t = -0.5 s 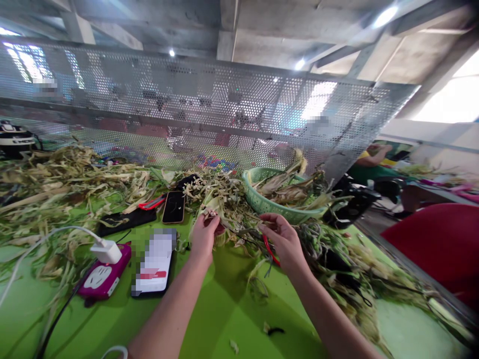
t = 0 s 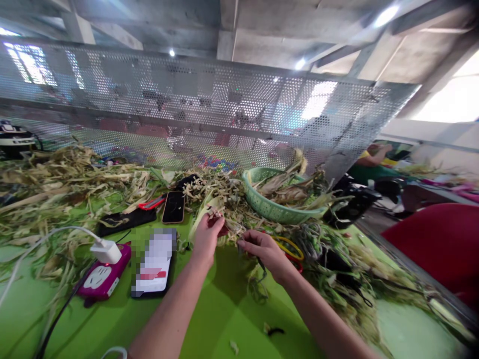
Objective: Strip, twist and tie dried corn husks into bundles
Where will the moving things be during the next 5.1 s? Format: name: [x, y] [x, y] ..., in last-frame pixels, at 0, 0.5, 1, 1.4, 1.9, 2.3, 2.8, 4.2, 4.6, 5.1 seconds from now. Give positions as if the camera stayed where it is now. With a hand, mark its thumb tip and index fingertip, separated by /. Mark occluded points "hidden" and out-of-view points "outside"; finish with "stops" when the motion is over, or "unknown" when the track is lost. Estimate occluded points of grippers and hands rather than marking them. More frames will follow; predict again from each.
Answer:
small twisted corn husk bundle: [215, 213] [219, 217] [218, 216] [215, 216] [208, 213] [203, 212] [214, 215] [251, 239] stops
curled green husk scraps: [257, 284] [257, 284] [257, 284] [257, 284] [257, 284] [257, 284] [300, 307] hidden hidden hidden
left hand: [226, 217]/[221, 216] [232, 221]/[227, 220] [231, 222]/[225, 220] [229, 220]/[223, 219] [222, 215]/[216, 215] [216, 212]/[210, 213] [225, 217]/[221, 219] [254, 243]/[254, 238] [254, 240]/[252, 242] [253, 237]/[251, 237]
right hand: [238, 241]/[243, 246] [239, 243]/[243, 246] [240, 252]/[242, 254] [243, 252]/[241, 252] [246, 253]/[245, 255] [258, 248]/[249, 243] [292, 282]/[286, 282] [252, 237]/[254, 236] [254, 235]/[255, 240] [255, 233]/[253, 234]

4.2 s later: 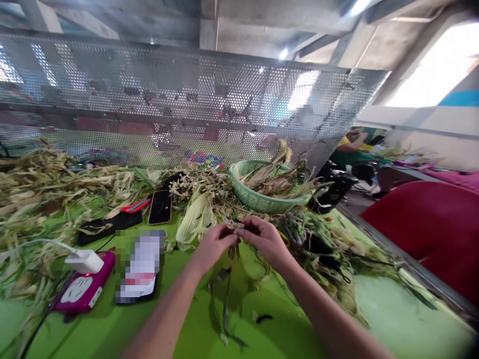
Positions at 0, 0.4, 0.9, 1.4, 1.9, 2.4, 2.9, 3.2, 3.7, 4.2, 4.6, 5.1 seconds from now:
small twisted corn husk bundle: [237, 232] [235, 231] [236, 229] [235, 228] [233, 228] [243, 226] [242, 222] [240, 219] [234, 222] [232, 226] [229, 227] [228, 228]
right hand: [238, 230]/[240, 229] [240, 228]/[241, 232] [241, 225]/[240, 227] [240, 227]/[241, 227] [237, 228]/[240, 229] [242, 223]/[246, 227] [242, 224]/[246, 228] [241, 226]/[244, 229] [237, 227]/[236, 223] [234, 230]/[233, 227] [230, 235]/[231, 233] [230, 235]/[231, 232]

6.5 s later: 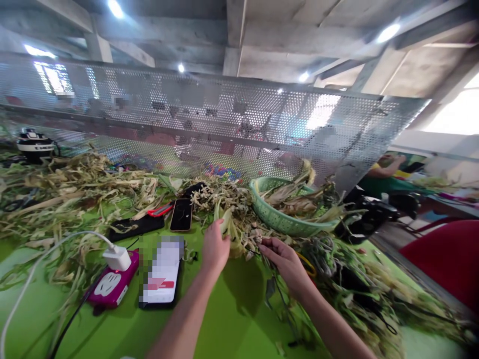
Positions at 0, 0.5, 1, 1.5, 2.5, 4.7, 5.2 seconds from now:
small twisted corn husk bundle: [256, 240] [251, 223] hidden hidden hidden hidden hidden
broad pale corn husk: [226, 223] [220, 218] [221, 219] [223, 222] [228, 227] [242, 228] [239, 231]
right hand: [259, 245]/[258, 245] [254, 230]/[253, 221] [266, 265]/[260, 260] [265, 268]/[259, 265] [263, 269]/[256, 267] [251, 235]/[246, 225] [269, 220]/[266, 220]

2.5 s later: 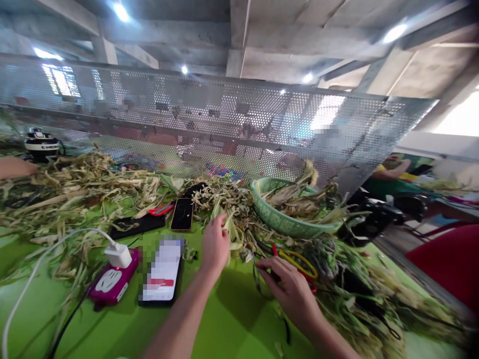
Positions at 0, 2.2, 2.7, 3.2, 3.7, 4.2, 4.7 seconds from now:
broad pale corn husk: [228, 227] [242, 228] [238, 232] [235, 235] [235, 231] [246, 233] [251, 235]
right hand: [263, 270]/[256, 268] [251, 236]/[247, 225] [269, 220]/[266, 221] [287, 251]/[279, 247] [256, 254]/[257, 259] [254, 246]/[259, 255] [256, 247]/[257, 253]

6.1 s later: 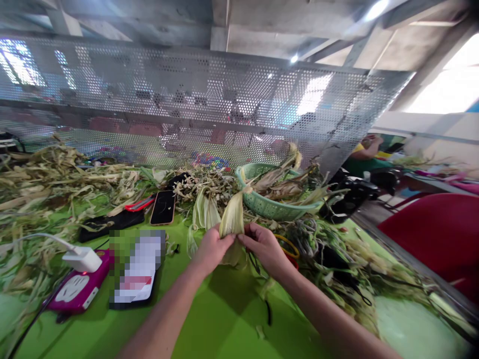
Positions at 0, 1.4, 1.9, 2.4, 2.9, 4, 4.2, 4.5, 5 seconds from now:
broad pale corn husk: [233, 225] [216, 220] [231, 224] stops
thin corn husk strips: hidden [318, 224] [244, 223] stops
left hand: [235, 233]/[234, 231] [224, 222]/[221, 218] [237, 229]/[237, 226] stops
right hand: [238, 235]/[241, 238] [280, 232]/[279, 232] [238, 232]/[243, 232] [238, 234]/[242, 237] [238, 234]/[241, 237] stops

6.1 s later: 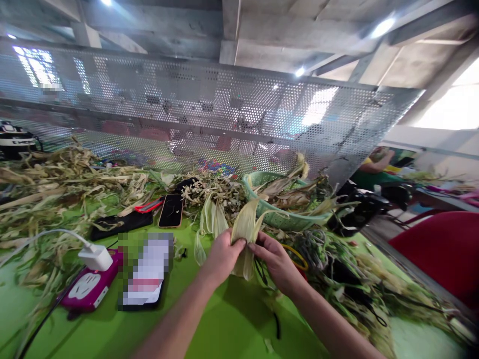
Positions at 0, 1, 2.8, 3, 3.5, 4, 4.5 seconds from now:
broad pale corn husk: [244, 234] [245, 234] [229, 230] [242, 236] [247, 239] [249, 241] [228, 234]
thin corn husk strips: [256, 233] [258, 234] [351, 243] [259, 234] [259, 232] [260, 234] [266, 245]
left hand: [244, 239]/[246, 235] [245, 238]/[247, 237] [233, 232]/[235, 228] [243, 237]/[241, 233] [249, 240]/[253, 236] [248, 241]/[248, 242] [234, 231]/[232, 235]
right hand: [250, 242]/[243, 237] [250, 243]/[248, 241] [304, 250]/[298, 244] [252, 243]/[252, 241] [251, 240]/[255, 236] [251, 243]/[250, 243] [263, 253]/[258, 246]

